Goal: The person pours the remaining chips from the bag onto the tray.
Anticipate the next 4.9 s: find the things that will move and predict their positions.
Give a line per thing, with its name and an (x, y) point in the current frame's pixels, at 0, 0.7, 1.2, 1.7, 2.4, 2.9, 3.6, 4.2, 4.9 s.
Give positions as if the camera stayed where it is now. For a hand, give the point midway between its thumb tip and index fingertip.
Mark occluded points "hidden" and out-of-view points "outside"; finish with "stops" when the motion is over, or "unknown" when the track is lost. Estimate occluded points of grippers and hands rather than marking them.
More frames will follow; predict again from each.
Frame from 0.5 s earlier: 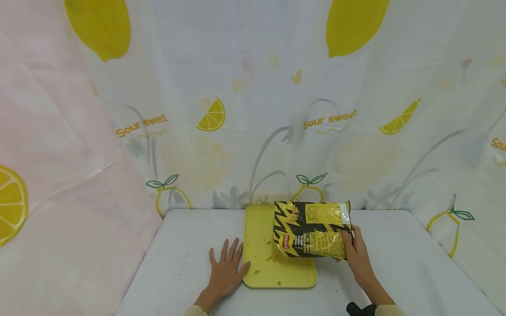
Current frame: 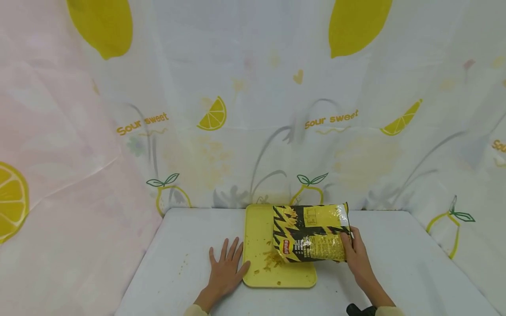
yellow and black chip bag: (311, 233) (314, 230) (315, 230) (318, 226) (315, 229) (318, 225) (315, 230) stops

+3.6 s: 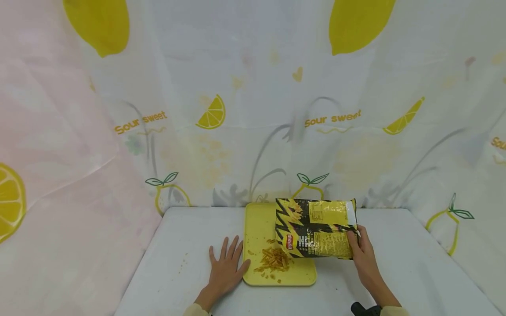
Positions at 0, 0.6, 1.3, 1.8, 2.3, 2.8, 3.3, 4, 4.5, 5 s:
yellow and black chip bag: (315, 228) (316, 228) (316, 228) (321, 224) (320, 224) (317, 228) (317, 223) (319, 225) (324, 217) (317, 225)

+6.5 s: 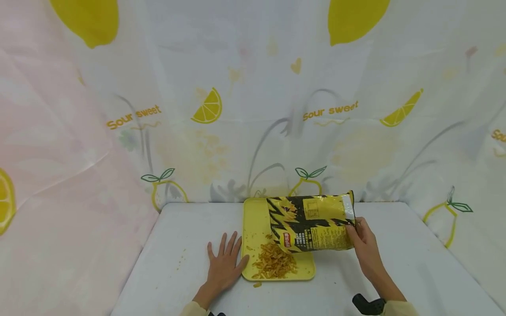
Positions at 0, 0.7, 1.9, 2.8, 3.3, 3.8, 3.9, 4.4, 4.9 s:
yellow and black chip bag: (311, 223) (320, 215) (315, 223) (315, 224) (321, 217) (325, 213) (320, 219) (320, 218) (324, 212)
right hand: (344, 222) (349, 221) (350, 221) (350, 221) (350, 219) (353, 217) stops

